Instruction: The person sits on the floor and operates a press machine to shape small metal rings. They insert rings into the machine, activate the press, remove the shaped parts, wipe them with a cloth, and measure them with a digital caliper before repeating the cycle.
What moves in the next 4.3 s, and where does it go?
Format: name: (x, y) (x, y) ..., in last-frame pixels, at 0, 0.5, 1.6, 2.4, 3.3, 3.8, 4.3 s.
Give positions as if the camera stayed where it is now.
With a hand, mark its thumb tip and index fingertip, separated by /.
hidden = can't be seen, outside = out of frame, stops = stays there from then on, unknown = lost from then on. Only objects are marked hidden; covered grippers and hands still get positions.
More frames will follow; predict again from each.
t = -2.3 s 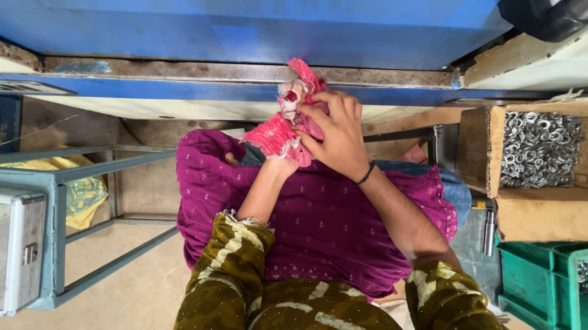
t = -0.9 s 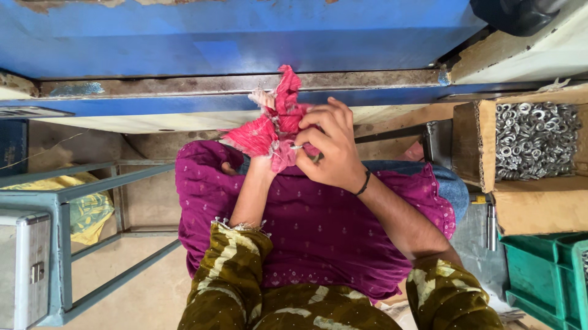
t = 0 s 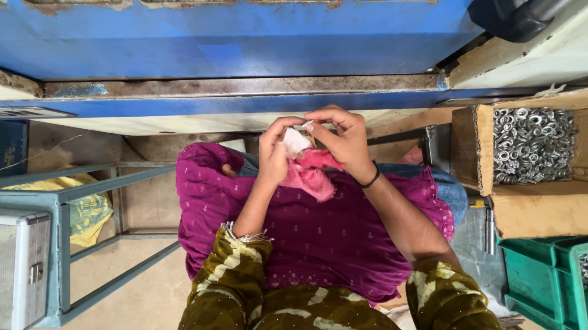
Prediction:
pink cloth rag: (307, 168) (307, 172) (382, 201) (365, 195) (365, 195) (371, 218) (372, 225)
small metal ring: (308, 126) (311, 125) (437, 229) (412, 219) (412, 219) (407, 216) (406, 215)
left hand: (285, 134)/(302, 126) (311, 137)/(303, 113) (432, 236)/(442, 222) (415, 225)/(425, 211) (415, 227)/(422, 212) (404, 227)/(412, 208) (402, 227)/(408, 206)
right hand: (310, 127)/(308, 117) (313, 126)/(307, 113) (453, 235)/(449, 221) (414, 219)/(408, 217) (415, 220)/(411, 222) (420, 227)/(409, 223) (420, 225)/(413, 222)

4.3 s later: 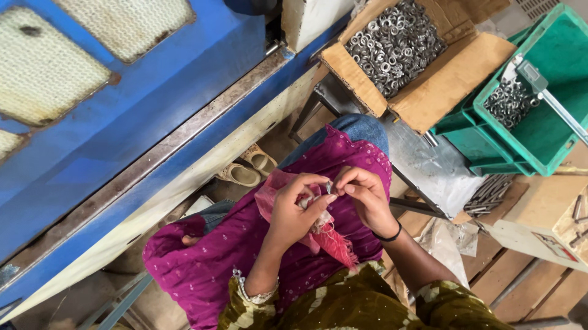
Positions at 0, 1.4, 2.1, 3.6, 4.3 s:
pink cloth rag: (308, 215) (267, 236) (226, 251) (231, 246) (231, 245)
small metal ring: (330, 187) (257, 190) (201, 215) (210, 207) (209, 207)
green digital caliper: (546, 95) (295, 153) (186, 193) (174, 200) (173, 200)
left hand: (331, 200)/(324, 180) (261, 200)/(253, 183) (207, 220)/(197, 207) (215, 213)/(204, 201) (215, 213)/(207, 201)
right hand: (347, 186)/(341, 188) (305, 148)/(317, 124) (226, 187)/(221, 152) (226, 187)/(209, 160) (226, 187)/(209, 161)

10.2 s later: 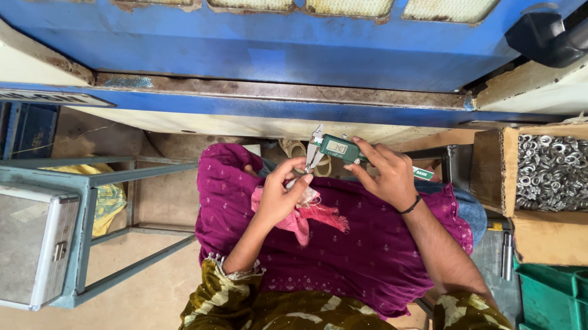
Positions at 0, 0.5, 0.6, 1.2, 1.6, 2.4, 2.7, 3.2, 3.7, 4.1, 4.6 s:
pink cloth rag: (300, 213) (302, 212) (301, 212) (315, 219) (385, 243) (503, 304) (473, 258) (497, 274) (523, 297) (541, 307) outside
small metal ring: (308, 171) (308, 169) (308, 169) (320, 175) (398, 201) (510, 271) hidden hidden hidden hidden hidden
green digital caliper: (360, 154) (361, 153) (361, 153) (412, 155) (567, 259) outside stops
left hand: (309, 178)/(308, 160) (309, 177)/(308, 162) (309, 177)/(308, 164) (322, 182)/(324, 171) (396, 210)/(403, 198) (502, 277)/(523, 268) (509, 295)/(531, 287) (527, 298)/(546, 286) (519, 254)/(521, 252) (508, 242)/(516, 234) (507, 251)/(489, 262)
right hand: (347, 166)/(355, 136) (347, 166)/(357, 135) (347, 167)/(356, 136) (396, 163)/(418, 138) (540, 254)/(577, 256) outside (507, 268)/(486, 244) outside (562, 272)/(564, 248) (554, 318)/(562, 296) (501, 290)/(528, 281)

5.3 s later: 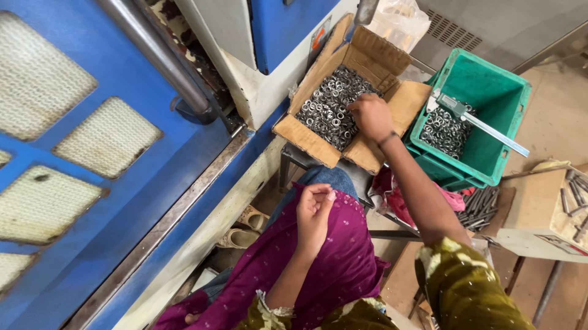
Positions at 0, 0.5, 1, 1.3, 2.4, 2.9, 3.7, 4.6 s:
pink cloth rag: (404, 200) (404, 200) (404, 200) (404, 200) (407, 190) (336, 247) (299, 284) (325, 221)
small metal ring: hidden (340, 103) (309, 144) (258, 168) hidden hidden (309, 236) hidden
left hand: (333, 194)/(330, 188) (325, 196)/(327, 192) (306, 195)/(308, 189) (260, 205)/(265, 201) (302, 217)/(316, 220) (304, 232)/(314, 210) (297, 291)/(284, 261) (298, 210)/(298, 199)
right hand: (356, 112)/(349, 109) (345, 106)/(340, 103) (321, 146)/(312, 139) (268, 168)/(259, 159) (386, 200)/(387, 178) (342, 253)/(320, 234) (310, 235)/(298, 219) (331, 214)/(328, 207)

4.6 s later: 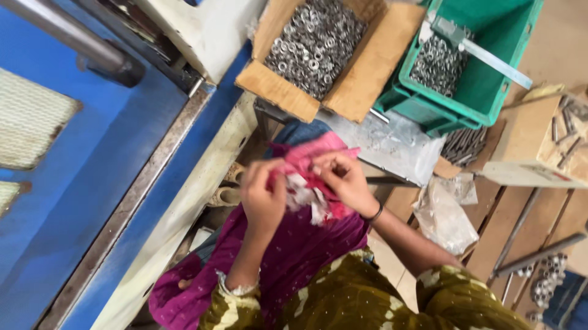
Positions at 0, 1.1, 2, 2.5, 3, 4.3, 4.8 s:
pink cloth rag: (312, 179) (327, 166) (318, 176) (313, 170) stops
small metal ring: hidden hidden hidden hidden (163, 196) (194, 186) (151, 201)
short steel rod: (379, 116) hidden (379, 129) (164, 235) (95, 284) outside outside
blue sliding machine door: (60, 170) (60, 170) (60, 170) (60, 170) (60, 170) outside outside
left hand: (282, 169)/(281, 157) (338, 178)/(330, 179) (301, 185)/(288, 167) (144, 231)/(166, 199) (80, 258)/(126, 246) (7, 67)/(55, 77) outside
right hand: (320, 169)/(315, 163) (370, 114)/(373, 113) (381, 137)/(376, 126) (180, 220)/(162, 211) (165, 195)/(159, 192) (190, 165)/(193, 179) (149, 167)/(152, 188)

